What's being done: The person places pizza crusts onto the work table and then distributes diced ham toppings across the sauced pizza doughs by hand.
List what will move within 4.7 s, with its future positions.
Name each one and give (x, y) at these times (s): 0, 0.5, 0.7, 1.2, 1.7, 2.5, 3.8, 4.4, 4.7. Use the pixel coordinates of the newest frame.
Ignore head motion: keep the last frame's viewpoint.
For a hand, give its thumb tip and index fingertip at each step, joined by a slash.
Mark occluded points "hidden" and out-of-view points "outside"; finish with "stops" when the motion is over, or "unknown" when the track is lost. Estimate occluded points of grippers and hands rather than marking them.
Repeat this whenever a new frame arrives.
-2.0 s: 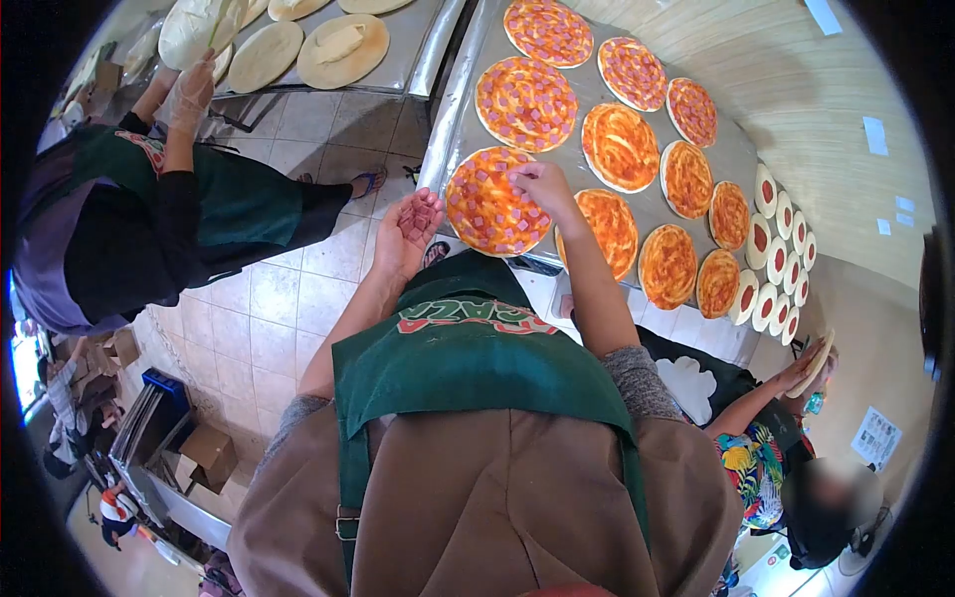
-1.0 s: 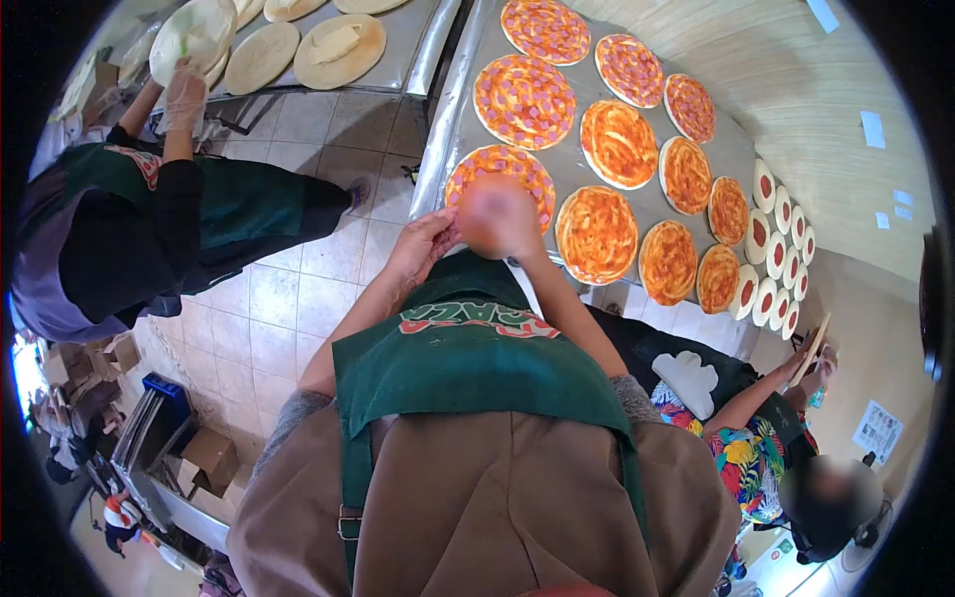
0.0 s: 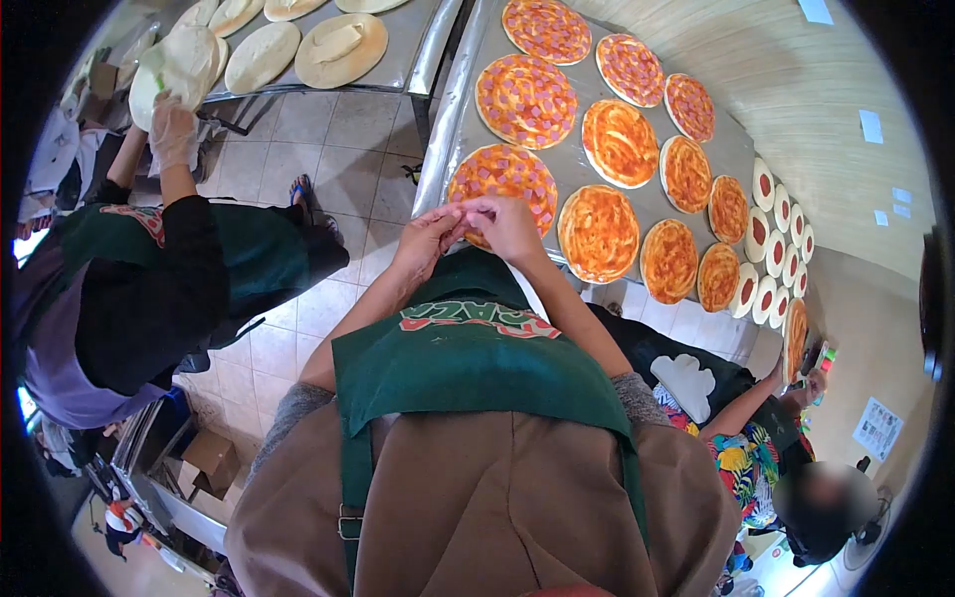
handful of diced ham: (452, 225) (447, 228) (451, 230) (470, 230) (461, 230) (458, 231) (452, 237) (491, 231) (542, 221)
left hand: (454, 212)/(460, 208) (443, 208)/(455, 208) (445, 207)/(460, 208) (464, 214)/(476, 213) (460, 210)/(471, 208) (455, 212)/(468, 209) (448, 210)/(469, 208) (492, 203)/(511, 200) (540, 199)/(557, 199)
right hand: (473, 215)/(476, 206) (494, 203)/(498, 198) (491, 201)/(497, 196) (490, 211)/(489, 204) (511, 200)/(514, 198) (521, 189)/(521, 188) (520, 192)/(521, 185) (515, 220)/(516, 206) (579, 205)/(573, 193)

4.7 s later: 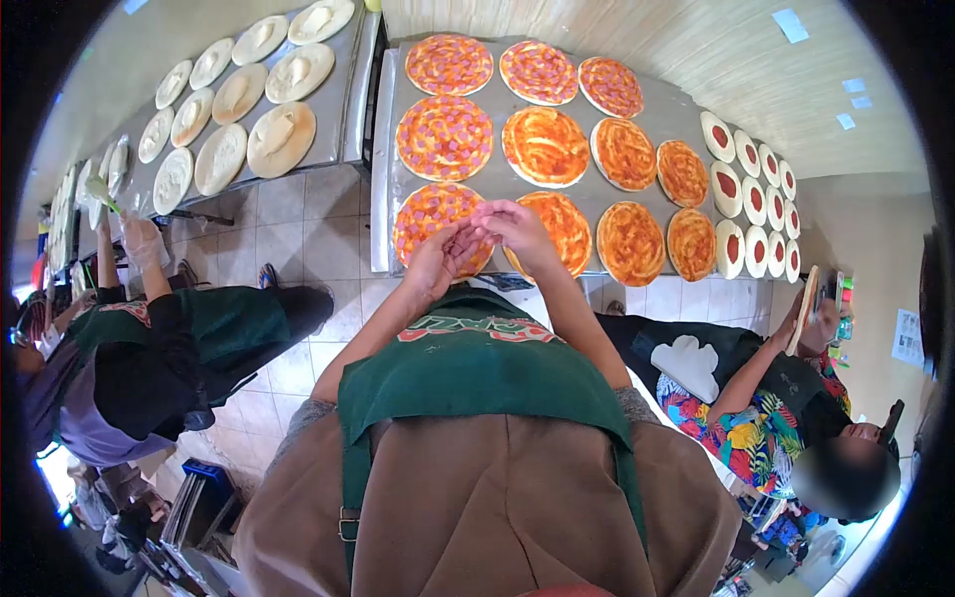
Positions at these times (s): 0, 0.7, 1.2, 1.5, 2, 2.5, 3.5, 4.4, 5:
handful of diced ham: (461, 243) (460, 249) (462, 244) (462, 245) (460, 243) (461, 240) (464, 239) (500, 206) (568, 181)
left hand: (452, 225)/(471, 220) (461, 222)/(474, 219) (461, 219)/(473, 216) (462, 219)/(474, 216) (458, 219)/(470, 216) (459, 216)/(471, 214) (463, 215)/(476, 213) (486, 187)/(505, 185) (509, 188)/(529, 188)
right hand: (485, 218)/(480, 209) (555, 176)/(557, 173) (554, 174)/(557, 171) (561, 171)/(569, 168) (572, 175)/(572, 170) (577, 168)/(582, 167) (582, 169)/(587, 172) (516, 193)/(514, 177) (563, 174)/(553, 168)

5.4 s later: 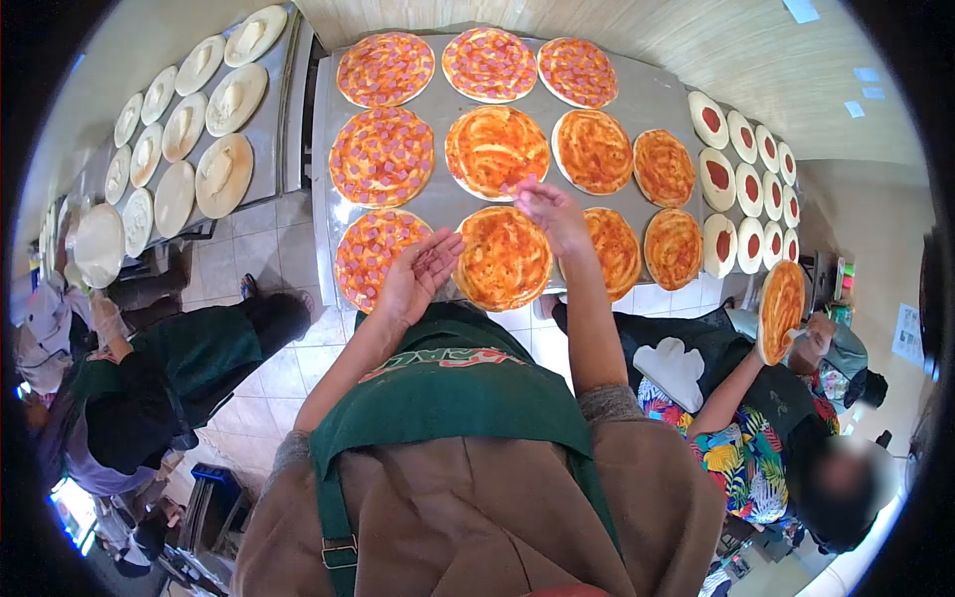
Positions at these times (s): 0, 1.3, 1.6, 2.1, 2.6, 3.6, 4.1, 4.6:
handful of diced ham: (528, 196) (551, 144) (554, 144) (546, 129) (546, 127) (535, 114) (545, 121) (530, 120)
left hand: (422, 238)/(448, 233) (389, 250)/(413, 243) (385, 252)/(409, 245) (383, 252)/(404, 243) (375, 252)/(397, 243) (372, 254)/(393, 245) (370, 260)/(390, 252) (374, 249)/(398, 235)
right hand: (526, 196)/(522, 186) (549, 148)/(549, 142) (556, 139)/(559, 136) (546, 131)/(547, 126) (545, 124)/(539, 125) (534, 114)/(535, 113) (539, 124)/(537, 123) (519, 120)/(518, 116)

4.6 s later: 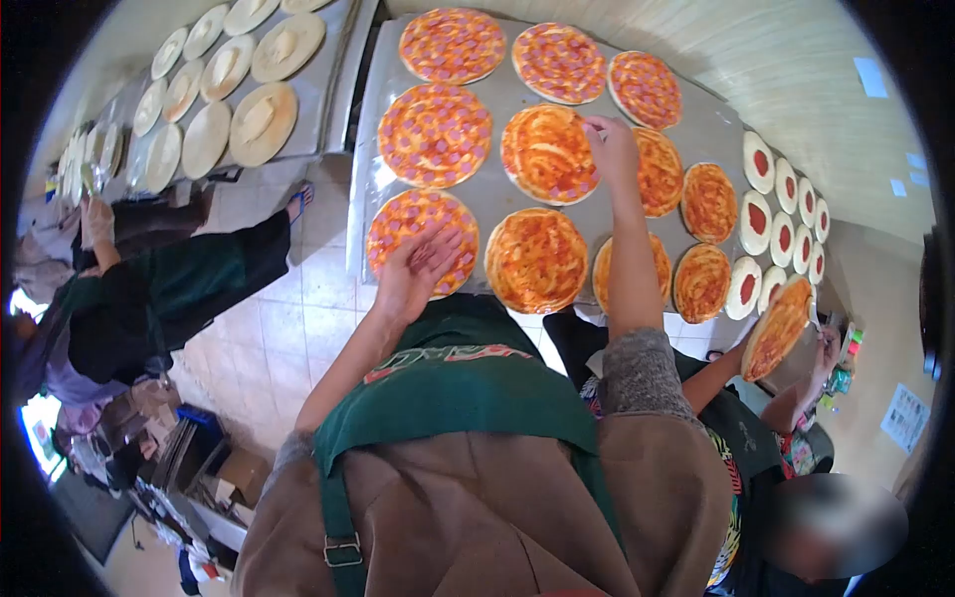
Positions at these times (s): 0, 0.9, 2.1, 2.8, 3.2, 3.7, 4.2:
handful of diced ham: (595, 133) (559, 202) (512, 186) (468, 247) (492, 230) (519, 154) (523, 142)
left hand: (416, 234)/(442, 224) (445, 240)/(471, 232) (397, 249)/(424, 232) (419, 246)/(444, 236) (431, 251)/(442, 243) (427, 247)/(439, 240) (421, 244)/(432, 240)
right hand: (584, 130)/(583, 125) (543, 201)/(542, 198) (489, 187)/(500, 187) (455, 247)/(452, 237) (483, 229)/(482, 221) (513, 155)/(514, 153) (515, 145)/(518, 144)

